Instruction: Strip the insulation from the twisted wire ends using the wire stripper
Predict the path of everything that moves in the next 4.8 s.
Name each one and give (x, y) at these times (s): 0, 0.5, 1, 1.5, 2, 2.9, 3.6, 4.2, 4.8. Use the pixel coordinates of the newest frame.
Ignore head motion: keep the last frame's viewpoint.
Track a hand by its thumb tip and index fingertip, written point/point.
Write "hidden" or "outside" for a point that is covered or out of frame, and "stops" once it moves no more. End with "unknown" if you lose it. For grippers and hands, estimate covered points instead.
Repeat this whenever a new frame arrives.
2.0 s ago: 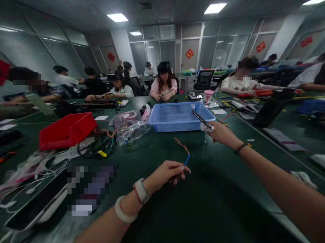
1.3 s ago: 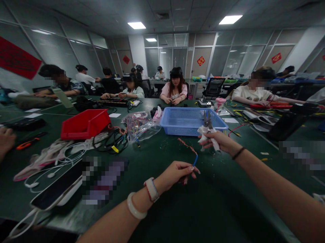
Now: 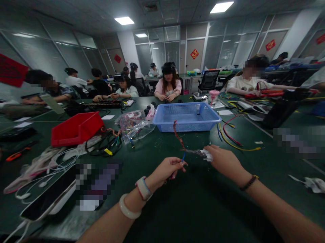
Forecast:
blue insulated wire with twisted copper end: (184, 155) (188, 154) (187, 151) (182, 147) (185, 147) (192, 156) stops
wire stripper with tissue-wrapped handles: (203, 154) (206, 161) (204, 162) (201, 160) (213, 141) (202, 151) stops
left hand: (186, 164)/(188, 164) (187, 165)/(193, 167) (183, 160)/(186, 161) (178, 154)/(182, 158) (181, 157)/(184, 162) (185, 163)/(189, 168) (185, 164)/(188, 172) (185, 163)/(189, 166) (186, 164)/(189, 170)
right hand: (213, 156)/(205, 153) (206, 173)/(210, 179) (207, 179)/(207, 181) (204, 175)/(199, 178) (210, 150)/(205, 141) (213, 155)/(201, 140) (214, 154)/(201, 140) (209, 150)/(203, 144) (211, 155)/(199, 142)

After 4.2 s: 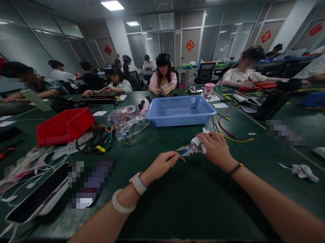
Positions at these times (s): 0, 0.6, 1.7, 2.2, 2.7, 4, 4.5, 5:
blue insulated wire with twisted copper end: (185, 151) (187, 151) (182, 148) (183, 149) (187, 153) (185, 153) (182, 156) (183, 158)
right hand: (203, 143)/(197, 137) (205, 147)/(194, 136) (200, 142)/(191, 136) (206, 145)/(192, 133) (207, 145)/(196, 136) (202, 145)/(198, 142) (204, 144)/(197, 138) (209, 144)/(199, 137)

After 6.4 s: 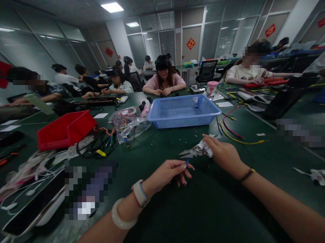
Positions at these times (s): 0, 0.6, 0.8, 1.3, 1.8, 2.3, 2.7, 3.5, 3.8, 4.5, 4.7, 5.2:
blue insulated wire with twisted copper end: (187, 161) (188, 163) (188, 163) (187, 159) (188, 159) (189, 160) (188, 160) (190, 160) (191, 160) (188, 165) (188, 169) (188, 164)
wire stripper with tissue-wrapped handles: (202, 148) (197, 148) (195, 149) (195, 149) (197, 151) (199, 149) (201, 149) (200, 152) (201, 153) (203, 152) (204, 151) (195, 152)
left hand: (187, 166)/(193, 168) (192, 172)/(195, 172) (191, 172)/(195, 172) (190, 170)/(193, 169) (191, 171)/(194, 172) (190, 169)/(194, 172) (188, 167)/(192, 169) (186, 167)/(190, 172) (186, 167)/(190, 172) (188, 167)/(194, 171) (192, 173)/(196, 177) (193, 174)/(195, 174)
right hand: (213, 147)/(204, 141) (212, 154)/(199, 133) (209, 156)/(197, 135) (208, 151)/(196, 139) (206, 148)/(200, 144) (209, 145)/(203, 140) (209, 147)/(201, 141) (213, 154)/(196, 140) (211, 155)/(196, 143) (212, 146)/(206, 142) (215, 145)/(204, 138) (210, 155)/(194, 137)

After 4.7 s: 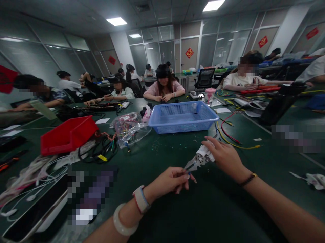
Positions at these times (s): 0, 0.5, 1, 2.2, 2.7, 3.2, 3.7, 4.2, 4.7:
blue insulated wire with twisted copper end: (188, 173) (188, 168) (185, 166) (193, 180) (189, 173) (194, 167) (190, 172) (189, 173) (187, 167)
wire stripper with tissue-wrapped handles: (203, 156) (195, 156) (192, 156) (208, 161) (206, 159) (204, 157) (205, 158) (205, 158) (203, 154)
left hand: (192, 177)/(195, 181) (192, 179)/(195, 178) (192, 175)/(193, 174) (192, 183)/(198, 186) (190, 178)/(194, 179) (188, 174)/(190, 179) (189, 176)/(193, 177) (188, 174)/(193, 175) (186, 169)/(192, 173)
right hand: (213, 150)/(203, 143) (209, 160)/(193, 142) (205, 158)/(195, 148) (210, 152)/(204, 149) (210, 152)/(204, 147) (211, 153)/(200, 144) (210, 151)/(205, 148) (210, 152)/(203, 148) (213, 153)/(204, 144)

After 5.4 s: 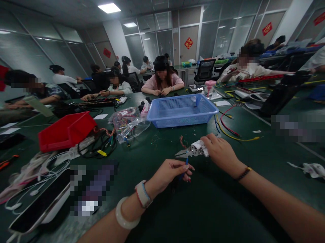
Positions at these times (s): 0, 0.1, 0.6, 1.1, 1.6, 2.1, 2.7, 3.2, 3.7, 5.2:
blue insulated wire with twisted copper end: (187, 158) (189, 159) (188, 163) (188, 164) (186, 166) (185, 168) (186, 169) (190, 170) (193, 167) (191, 162)
wire stripper with tissue-wrapped handles: (197, 149) (199, 149) (200, 149) (201, 150) (201, 152) (201, 153) (200, 154) (199, 157) (202, 154) (201, 150)
left hand: (191, 168)/(194, 170) (192, 170)/(195, 171) (190, 168)/(194, 172) (190, 168)/(195, 172) (187, 168)/(192, 174) (187, 168)/(190, 176) (187, 168)/(189, 178) (188, 171)/(190, 181) (190, 171)/(193, 179) (188, 168)/(191, 175)
right hand: (208, 144)/(202, 141) (208, 144)/(204, 143) (209, 145)/(202, 141) (208, 144)/(202, 141) (207, 144)/(201, 141) (206, 145)/(201, 142) (206, 153)/(199, 143) (203, 158)/(194, 148) (207, 154)/(198, 144) (209, 146)/(200, 140)

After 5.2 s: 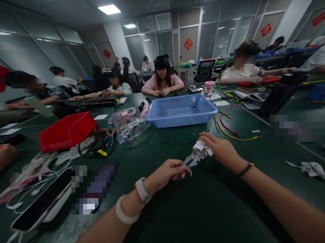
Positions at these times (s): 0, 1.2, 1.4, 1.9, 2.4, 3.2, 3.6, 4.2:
blue insulated wire with twisted copper end: (190, 161) (188, 163) (188, 160) (185, 154) (183, 152) (180, 150) stops
wire stripper with tissue-wrapped handles: (201, 150) (200, 150) (199, 149) (202, 151) (200, 110) (195, 131) (196, 141) (199, 147)
left hand: (188, 167)/(190, 174) (191, 170)/(194, 176) (190, 167)/(194, 174) (188, 164)/(191, 170) (187, 162)/(190, 169) (185, 159)/(190, 163) (183, 156)/(187, 159) (182, 156)/(185, 160)
right hand: (208, 146)/(200, 140) (209, 144)/(203, 141) (208, 147)/(201, 144) (210, 150)/(202, 149) (198, 120)/(196, 117) (199, 138)/(192, 129) (206, 148)/(197, 132) (208, 151)/(198, 141)

